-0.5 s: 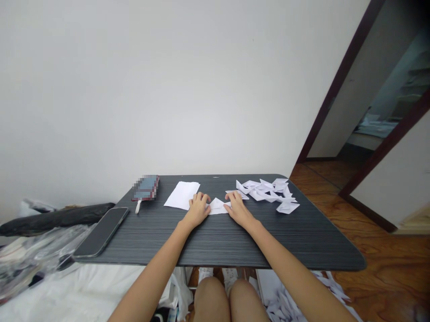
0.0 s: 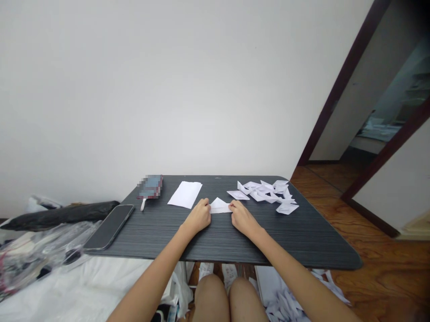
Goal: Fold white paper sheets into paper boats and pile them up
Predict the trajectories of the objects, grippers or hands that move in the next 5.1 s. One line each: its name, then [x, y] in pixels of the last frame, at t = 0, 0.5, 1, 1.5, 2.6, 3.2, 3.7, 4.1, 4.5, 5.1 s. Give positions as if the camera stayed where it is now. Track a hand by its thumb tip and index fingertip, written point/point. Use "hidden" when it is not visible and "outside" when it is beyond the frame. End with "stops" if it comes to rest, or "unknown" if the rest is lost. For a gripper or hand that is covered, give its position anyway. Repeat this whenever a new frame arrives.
white folded paper boat: [219, 207] [218, 205] [219, 202] [220, 205] [219, 204] [221, 193] [219, 191] [218, 193] [217, 194] [220, 198]
left hand: [209, 211]/[211, 214] [214, 208]/[211, 201] [213, 201]/[214, 199] [214, 206]/[216, 207] [210, 210]/[211, 212] [211, 192]/[210, 189] [212, 190]/[215, 195] [212, 192]/[215, 195] [210, 192]/[212, 192] [213, 195]/[216, 195]
right hand: [234, 212]/[228, 213] [226, 203]/[226, 202] [225, 202]/[225, 202] [227, 205]/[226, 209] [234, 210]/[230, 209] [225, 194]/[225, 195] [225, 192]/[224, 193] [225, 196]/[223, 195] [231, 194]/[226, 190] [230, 195]/[227, 194]

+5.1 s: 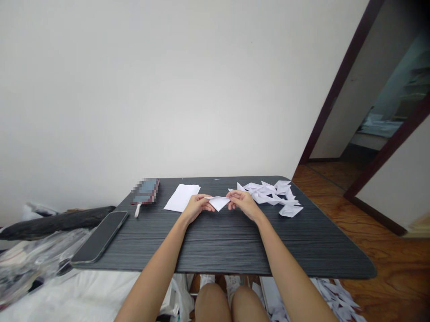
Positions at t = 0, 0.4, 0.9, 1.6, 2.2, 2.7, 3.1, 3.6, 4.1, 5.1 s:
left hand: [211, 199]/[215, 198] [210, 196]/[208, 196] [209, 199]/[208, 199] [214, 212]/[212, 212] [218, 201]/[215, 204] [216, 198]/[217, 200] [216, 197]/[218, 193] [215, 194]/[216, 194] [220, 198]/[221, 198] [218, 197]/[220, 196]
right hand: [229, 198]/[226, 197] [232, 196]/[229, 193] [228, 195]/[229, 198] [223, 213]/[225, 210] [221, 198]/[224, 198] [222, 199]/[219, 201] [225, 195]/[221, 193] [225, 199]/[218, 199] [224, 199]/[218, 199] [222, 198]/[224, 208]

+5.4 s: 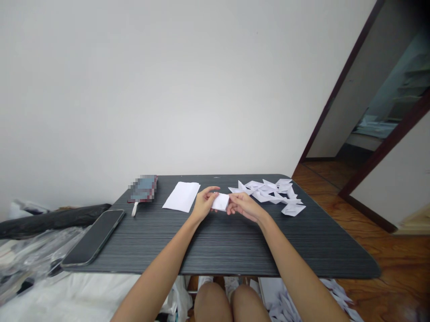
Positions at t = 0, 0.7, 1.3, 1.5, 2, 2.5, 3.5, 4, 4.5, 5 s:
white folded paper boat: [221, 202] [221, 211] [221, 211] [221, 210] [223, 196] [224, 201] [222, 207] [222, 208] stops
left hand: [219, 194]/[221, 190] [224, 198]/[222, 204] [225, 202]/[222, 205] [224, 201]/[222, 204] [225, 198]/[224, 192] [223, 206]/[225, 202] [217, 207]/[221, 209] [215, 204]/[215, 207] [215, 205]/[218, 204] [217, 212]/[222, 209]
right hand: [229, 196]/[226, 205] [225, 204]/[225, 213] [225, 201]/[229, 210] [223, 205]/[227, 211] [225, 196]/[229, 199] [227, 201]/[225, 200] [226, 211]/[223, 209] [228, 204]/[227, 208] [228, 206]/[228, 205] [235, 210]/[222, 204]

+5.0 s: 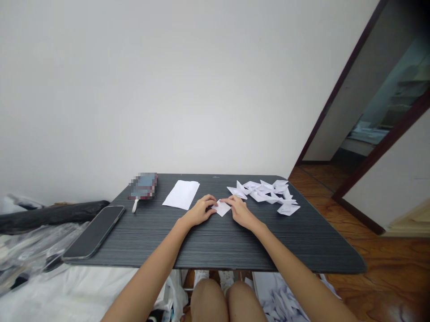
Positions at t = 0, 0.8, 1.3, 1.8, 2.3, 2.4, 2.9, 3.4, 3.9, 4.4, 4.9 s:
white folded paper boat: [222, 208] [222, 205] [223, 206] [222, 204] [224, 204] [224, 206] [226, 202] [226, 197] [228, 197] [225, 197] [229, 198]
left hand: [216, 210]/[220, 207] [218, 203]/[219, 192] [218, 208]/[220, 210] [217, 206]/[217, 203] [221, 208]/[223, 211] [223, 208]/[223, 210] [225, 203]/[221, 206] [225, 200]/[223, 205] [224, 195]/[227, 192] [226, 197]/[225, 192] [232, 204]/[230, 208]
right hand: [232, 208]/[221, 202] [228, 203]/[223, 192] [229, 209]/[227, 211] [227, 205]/[226, 205] [228, 206]/[226, 204] [228, 205]/[225, 204] [233, 202]/[230, 203] [227, 200]/[227, 202] [232, 195]/[230, 193] [230, 198]/[228, 194] [231, 195]/[230, 197]

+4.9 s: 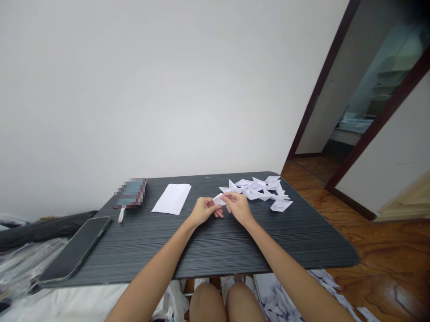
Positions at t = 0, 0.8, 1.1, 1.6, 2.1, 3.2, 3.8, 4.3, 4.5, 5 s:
left hand: [223, 206]/[222, 210] [219, 201]/[221, 202] [217, 203]/[220, 202] [208, 196]/[215, 197] [216, 208]/[218, 199] [216, 206]/[218, 203] [216, 205]/[220, 201] [217, 203]/[216, 201] [216, 202]/[214, 201] [219, 205]/[221, 201]
right hand: [222, 197]/[221, 198] [220, 202]/[217, 203] [220, 204]/[218, 204] [225, 199]/[220, 199] [224, 205]/[219, 202] [223, 206]/[221, 203] [224, 204]/[220, 202] [225, 202]/[224, 204] [225, 201]/[225, 203] [224, 204]/[224, 207]

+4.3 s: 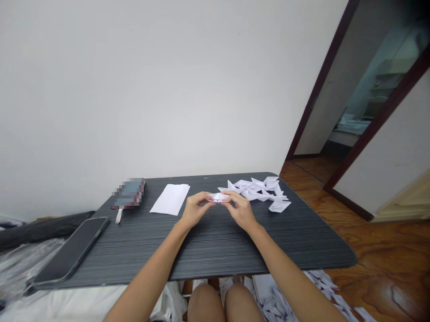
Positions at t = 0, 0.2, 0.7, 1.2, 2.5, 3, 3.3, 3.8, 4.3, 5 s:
white folded paper boat: [218, 198] [218, 197] [215, 200] [214, 200] [216, 202] [215, 204] [215, 205] [218, 203] [218, 206] [239, 200]
left hand: [215, 203]/[215, 202] [214, 203]/[213, 202] [218, 206]/[219, 201] [218, 204]/[218, 203] [217, 204]/[214, 212] [216, 204]/[214, 213] [211, 197]/[217, 214] [200, 190]/[209, 195] [212, 200]/[212, 211] [188, 193]/[184, 190]
right hand: [224, 203]/[223, 204] [224, 202]/[223, 203] [222, 204]/[223, 208] [222, 203]/[220, 205] [220, 203]/[216, 205] [220, 204]/[218, 210] [221, 203]/[217, 211] [224, 202]/[218, 206] [221, 208]/[216, 195] [244, 198]/[240, 200]

